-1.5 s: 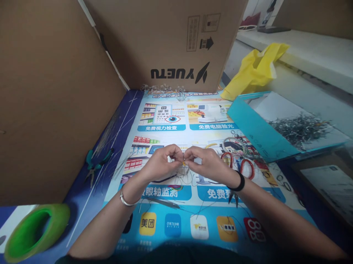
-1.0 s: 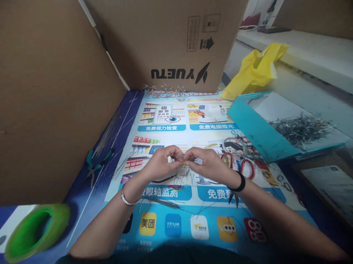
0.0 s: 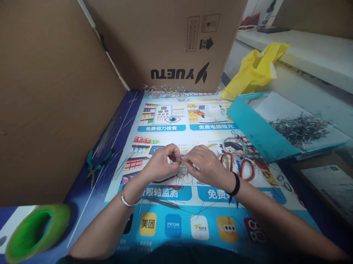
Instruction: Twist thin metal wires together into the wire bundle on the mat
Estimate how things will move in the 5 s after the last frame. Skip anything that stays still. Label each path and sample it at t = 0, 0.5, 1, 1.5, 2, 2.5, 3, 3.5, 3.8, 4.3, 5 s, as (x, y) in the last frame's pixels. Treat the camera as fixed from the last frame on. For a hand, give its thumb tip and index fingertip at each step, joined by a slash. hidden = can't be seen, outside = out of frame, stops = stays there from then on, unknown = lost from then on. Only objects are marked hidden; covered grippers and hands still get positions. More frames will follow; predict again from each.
left hand: (177, 162)/(180, 161) (176, 159)/(179, 161) (174, 160)/(178, 161) (182, 173)/(185, 172) (185, 170)/(186, 173) (178, 162)/(182, 165) (183, 163)/(183, 166) (183, 167)/(183, 171) (183, 168)/(182, 172) (181, 167)/(183, 170) (178, 166)/(180, 167)
right hand: (187, 161)/(186, 165) (188, 166)/(188, 172) (189, 166)/(188, 171) (196, 173)/(188, 169) (193, 174)/(193, 177) (192, 168)/(189, 164) (188, 166)/(188, 167) (190, 168)/(188, 168) (191, 166)/(187, 168) (192, 168)/(190, 170) (191, 173)/(190, 175)

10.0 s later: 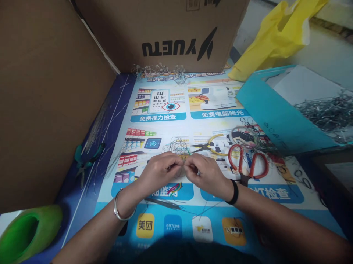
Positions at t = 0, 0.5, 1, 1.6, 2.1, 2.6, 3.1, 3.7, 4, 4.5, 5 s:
right hand: (189, 165)/(188, 170) (185, 165)/(187, 171) (187, 164)/(184, 165) (188, 164)/(186, 170) (188, 165)/(187, 171) (187, 165)/(186, 170) (188, 166)/(187, 172) (186, 162)/(188, 166) stops

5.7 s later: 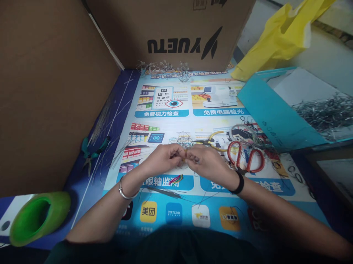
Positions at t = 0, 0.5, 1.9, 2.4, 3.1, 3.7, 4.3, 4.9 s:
small gold and silver twisted wire piece: (185, 155) (185, 155) (185, 153) (185, 153) (193, 162) (191, 161) (188, 161) (187, 159)
left hand: (179, 160)/(184, 160) (181, 163)/(183, 158) (179, 163)/(183, 158) (182, 161)/(182, 155) (187, 160)/(193, 161) (187, 161)/(192, 164) (181, 161)/(184, 168) (180, 160)/(183, 168)
right hand: (190, 159)/(192, 164) (190, 160)/(190, 165) (188, 160)/(188, 163) (188, 157)/(189, 162) (195, 166)/(197, 169) (195, 162)/(193, 167) (192, 163)/(189, 166) (191, 164)/(187, 162)

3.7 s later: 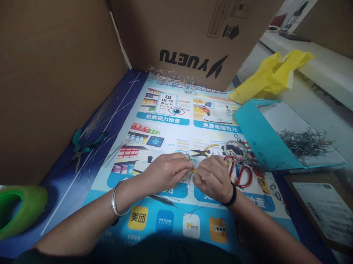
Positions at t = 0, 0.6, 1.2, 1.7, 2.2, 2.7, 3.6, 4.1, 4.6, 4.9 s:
small gold and silver twisted wire piece: (193, 169) (189, 169) (188, 166) (187, 165) (188, 164) (188, 164) (189, 162) stops
left hand: (190, 169)/(194, 172) (182, 167)/(184, 175) (181, 167)/(183, 174) (180, 166)/(184, 173) (180, 165)/(186, 169) (181, 165)/(186, 169) (185, 167)/(188, 167) (184, 165)/(187, 166) (183, 163)/(188, 165) (186, 164)/(188, 162)
right hand: (195, 171)/(194, 174) (191, 171)/(190, 173) (191, 171)/(188, 169) (192, 169)/(188, 169) (192, 168)/(189, 170) (192, 169)/(190, 171) (193, 168)/(190, 173) (195, 166)/(191, 167) (191, 165)/(188, 165) (192, 162)/(190, 164)

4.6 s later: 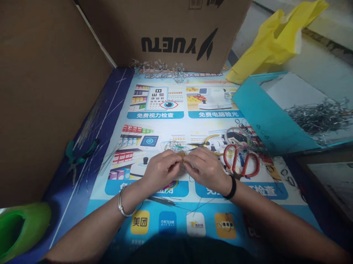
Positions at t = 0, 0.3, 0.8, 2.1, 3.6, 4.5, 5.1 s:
left hand: (178, 162)/(184, 163) (181, 162)/(183, 159) (178, 158)/(181, 159) (179, 160)/(181, 158) (177, 161)/(176, 166) (179, 165)/(181, 169) (178, 161)/(180, 164)

